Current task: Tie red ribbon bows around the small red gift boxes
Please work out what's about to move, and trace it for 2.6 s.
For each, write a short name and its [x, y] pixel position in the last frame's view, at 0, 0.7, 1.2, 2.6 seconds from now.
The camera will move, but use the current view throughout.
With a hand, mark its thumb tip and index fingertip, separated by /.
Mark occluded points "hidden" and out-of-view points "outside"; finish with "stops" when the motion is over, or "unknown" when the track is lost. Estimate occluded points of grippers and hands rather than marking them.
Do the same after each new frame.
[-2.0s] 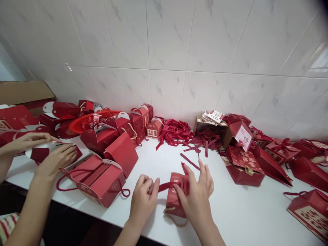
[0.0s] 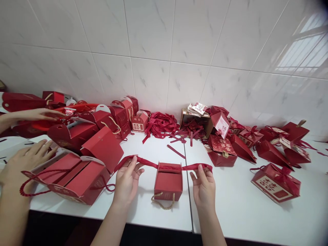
red satin ribbon: [184, 168] [184, 170] [184, 168] [167, 152]
left hand: [137, 157]/[135, 158] [144, 138]/[143, 137] [153, 127]/[154, 129] [167, 146]/[168, 135]
right hand: [200, 166]/[202, 167] [206, 147]/[205, 141] [200, 136]/[197, 138] [177, 152]/[169, 155]

